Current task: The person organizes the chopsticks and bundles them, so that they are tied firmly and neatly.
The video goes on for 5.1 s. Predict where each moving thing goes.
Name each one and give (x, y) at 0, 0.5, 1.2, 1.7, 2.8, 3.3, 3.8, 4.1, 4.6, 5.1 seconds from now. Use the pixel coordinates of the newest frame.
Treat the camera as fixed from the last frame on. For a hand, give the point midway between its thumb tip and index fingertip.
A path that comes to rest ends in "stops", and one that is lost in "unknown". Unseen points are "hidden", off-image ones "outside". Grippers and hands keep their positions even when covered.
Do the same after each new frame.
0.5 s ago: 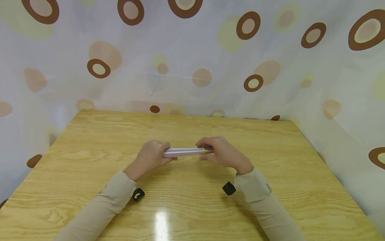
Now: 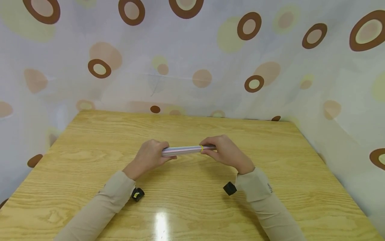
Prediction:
bundle of pale striped chopsticks: (187, 150) (187, 152) (193, 155) (188, 152) (194, 156) (191, 153) (191, 153) (192, 154) (195, 161) (196, 159)
yellow rubber band: (202, 149) (199, 150) (202, 154) (200, 151) (198, 154) (199, 151) (196, 153) (196, 154) (196, 157) (196, 159)
left hand: (176, 155) (177, 156) (180, 158) (178, 156) (182, 158) (181, 156) (180, 156) (181, 158) (184, 161) (184, 160)
right hand: (204, 149) (201, 150) (195, 154) (204, 151) (195, 155) (204, 153) (200, 151) (197, 154) (189, 159) (198, 158)

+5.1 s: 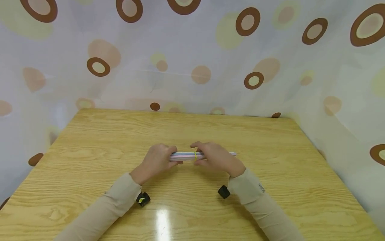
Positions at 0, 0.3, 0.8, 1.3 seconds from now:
bundle of pale striped chopsticks: (196, 156) (189, 154) stops
yellow rubber band: (196, 156) (188, 154) stops
left hand: (183, 158) (178, 156) (174, 151) (173, 153)
right hand: (197, 155) (212, 156) (210, 152) (208, 156)

